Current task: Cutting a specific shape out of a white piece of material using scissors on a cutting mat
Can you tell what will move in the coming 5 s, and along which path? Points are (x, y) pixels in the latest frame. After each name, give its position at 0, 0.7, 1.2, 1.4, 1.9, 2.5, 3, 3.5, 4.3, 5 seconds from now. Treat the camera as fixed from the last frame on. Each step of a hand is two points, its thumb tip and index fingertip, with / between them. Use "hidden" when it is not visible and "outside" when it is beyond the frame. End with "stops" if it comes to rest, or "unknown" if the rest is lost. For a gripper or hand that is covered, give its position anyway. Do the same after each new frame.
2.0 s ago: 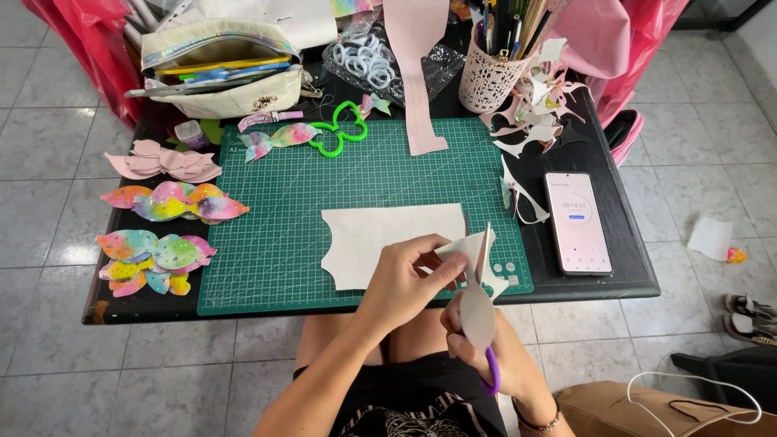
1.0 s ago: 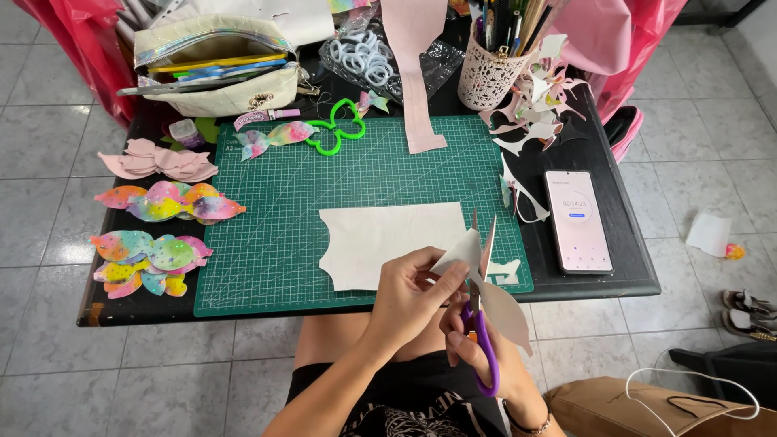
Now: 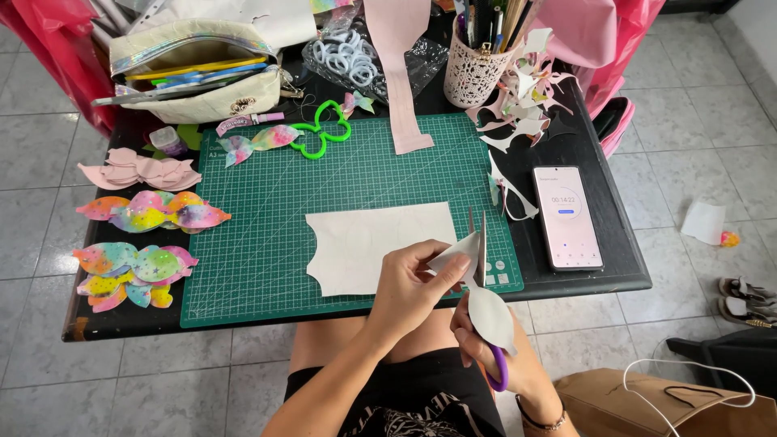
purple-handled scissors: (481, 294) (495, 296) (502, 283) (506, 274) (528, 230) (544, 224) (528, 248) (495, 304) stops
bow-shaped cutout with white backing: (471, 282) (475, 282) (480, 278) (482, 268) (471, 228) (474, 232) (454, 243) (449, 233) (458, 234) (457, 241)
left hand: (468, 261)/(466, 269) (476, 259)/(468, 273) (485, 257)/(479, 267) (489, 250)/(483, 259) (481, 217)/(477, 223) (440, 189)/(472, 217) (485, 265)/(469, 246) (474, 249)/(471, 254) (478, 250)/(477, 264) (482, 259)/(479, 262)
right hand: (454, 333)/(471, 338) (489, 330)/(492, 332) (481, 308)/(509, 320) (486, 305)/(498, 316) (502, 250)/(510, 263) (510, 244)/(510, 250) (493, 267)/(493, 271) (483, 348)/(485, 336) (489, 341)/(499, 333) (483, 336)/(491, 331)

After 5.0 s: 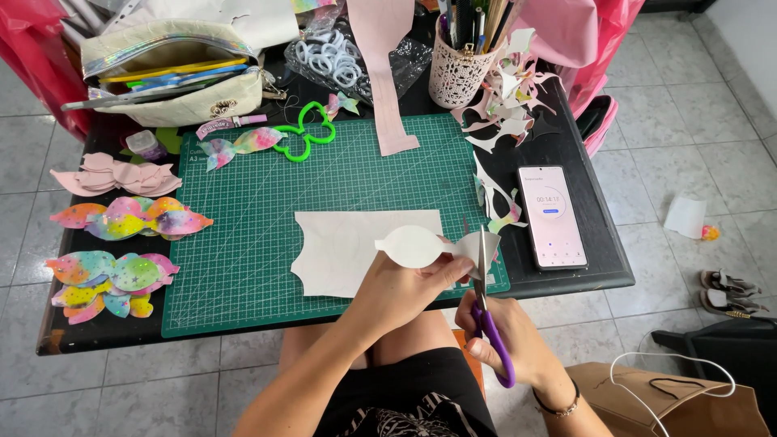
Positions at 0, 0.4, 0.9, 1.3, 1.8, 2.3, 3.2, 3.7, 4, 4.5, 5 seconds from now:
purple-handled scissors: (480, 303) (474, 299) (474, 306) (484, 309) (493, 313) (492, 308) (475, 293) (475, 291) (479, 297) (485, 295) (487, 298)
bow-shaped cutout with white backing: (442, 246) (441, 253) (437, 253) (437, 252) (438, 250) (441, 250) (448, 270) (443, 270) stops
left hand: (467, 265)/(465, 267) (467, 270)/(463, 263) (463, 269)/(452, 270) (461, 271)/(454, 278) (461, 273)/(458, 278) (465, 253)/(460, 258) (474, 264)/(469, 269) (468, 260)/(464, 269) (467, 261)/(466, 268) (473, 267)/(468, 278) (470, 265)/(464, 268)
right hand: (469, 343)/(478, 337) (464, 342)/(462, 334) (461, 343)/(471, 338) (469, 349)/(490, 343) (476, 350)/(499, 344) (480, 346)/(499, 340) (454, 324)/(431, 271) (460, 324)/(451, 319) (461, 333)/(468, 332) (474, 332)/(476, 330) (473, 336)/(483, 332)

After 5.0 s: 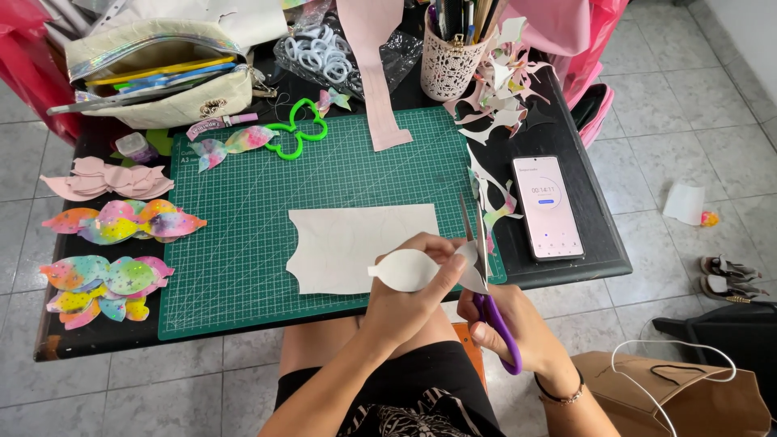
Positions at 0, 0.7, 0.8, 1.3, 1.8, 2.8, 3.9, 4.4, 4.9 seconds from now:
purple-handled scissors: (482, 291) (488, 295) (486, 294) (482, 273) (503, 231) (524, 252) (491, 277) (489, 280) (497, 287)
bow-shaped cutout with white backing: (435, 269) (472, 275) (472, 274) (481, 249) (493, 211) (241, 130) (250, 147) stops
left hand: (462, 259)/(457, 262) (471, 249)/(468, 260) (470, 250)/(468, 260) (476, 231)/(476, 239) (488, 195)/(483, 200) (272, 136)/(272, 115) unknown
right hand: (469, 329)/(480, 325) (479, 334)/(481, 322) (478, 329)/(485, 321) (464, 295)/(474, 313) (480, 238)/(481, 264) (493, 255)/(497, 270) (458, 299)/(476, 308) (456, 301)/(475, 309) (468, 289)/(493, 296)

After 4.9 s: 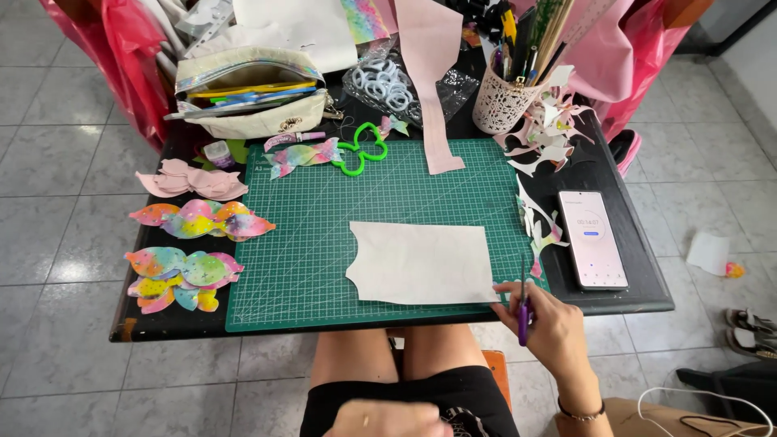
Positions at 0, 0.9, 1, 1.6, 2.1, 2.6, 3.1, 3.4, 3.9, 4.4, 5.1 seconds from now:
purple-handled scissors: (523, 303) (556, 285) (561, 281) (480, 324) (484, 329) (487, 334) (489, 334) (490, 333) (498, 331) (497, 332) (504, 334)
large white sheet of material: (421, 263) (439, 252) (439, 249) (430, 244) (434, 246) (440, 246) (444, 245) (443, 245) (436, 260) (434, 276) (433, 274)
left hand: (428, 433)/(402, 436) (477, 289)/(472, 277) (475, 289)/(467, 277) (472, 280)/(458, 259) (475, 286)/(458, 262) (479, 287)/(468, 265) (480, 286)/(469, 270) (470, 275)/(456, 256) (480, 292)/(473, 297) (474, 301)/(462, 349) (476, 298)/(489, 337)
right hand: (495, 304)/(520, 312) (500, 296)/(531, 305) (511, 289)/(536, 302) (466, 361)/(466, 355) (469, 363)/(469, 359) (469, 363)/(477, 366) (469, 361)/(478, 366) (470, 360)/(477, 365) (486, 361)/(475, 360) (484, 360)/(475, 363) (492, 361)/(482, 367)

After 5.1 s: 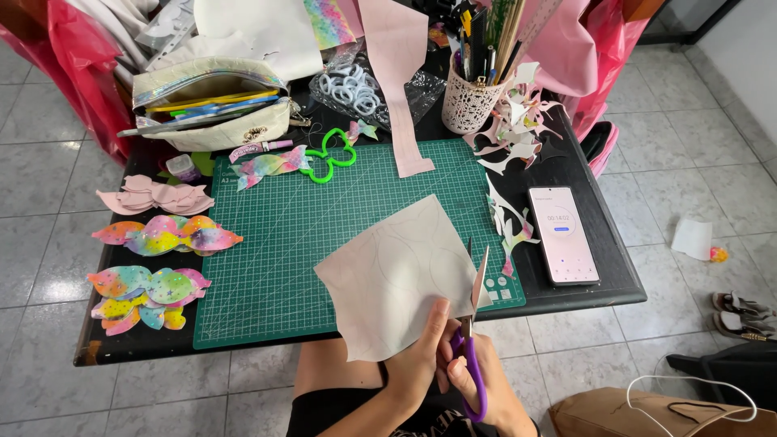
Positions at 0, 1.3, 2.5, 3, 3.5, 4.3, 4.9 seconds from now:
purple-handled scissors: (467, 335) (473, 332) (477, 330) stops
large white sheet of material: (398, 278) (411, 266) (415, 270) stops
left hand: (444, 300)/(460, 338) (457, 295)/(448, 353) (447, 307)/(423, 274) (448, 299)/(429, 272) (447, 302)/(429, 275) (442, 313)/(420, 272) (439, 314)/(413, 270)
right hand: (452, 364)/(449, 370) (461, 361)/(455, 363) (471, 366)/(462, 365) (471, 366)/(471, 366) (467, 366)/(476, 371) (477, 367)/(478, 363) (477, 368)/(493, 371)

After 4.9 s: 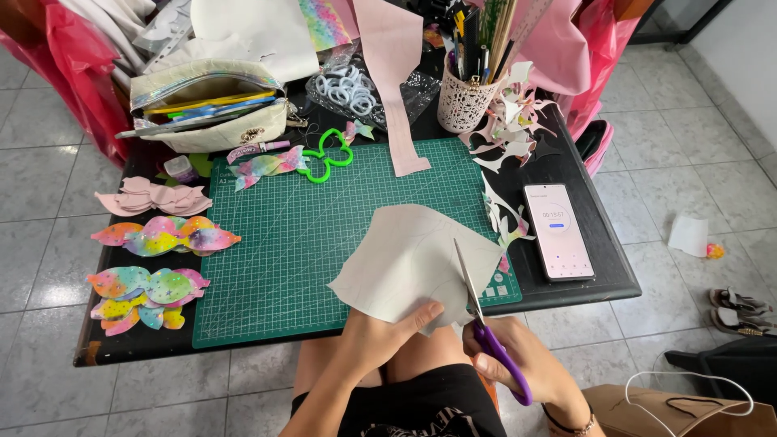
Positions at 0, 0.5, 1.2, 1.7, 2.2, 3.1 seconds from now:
large white sheet of material: (418, 266) (417, 266) (424, 280) (406, 307) (406, 314) (407, 315)
left hand: (436, 310)/(411, 267) (436, 310)/(413, 270) (441, 296)/(438, 203) (447, 282)/(390, 275) stops
right hand: (474, 361)/(490, 364) (474, 360)/(495, 365) (457, 370)/(482, 373) (457, 362)/(466, 369) (458, 366)/(469, 351) (456, 367)/(476, 361)

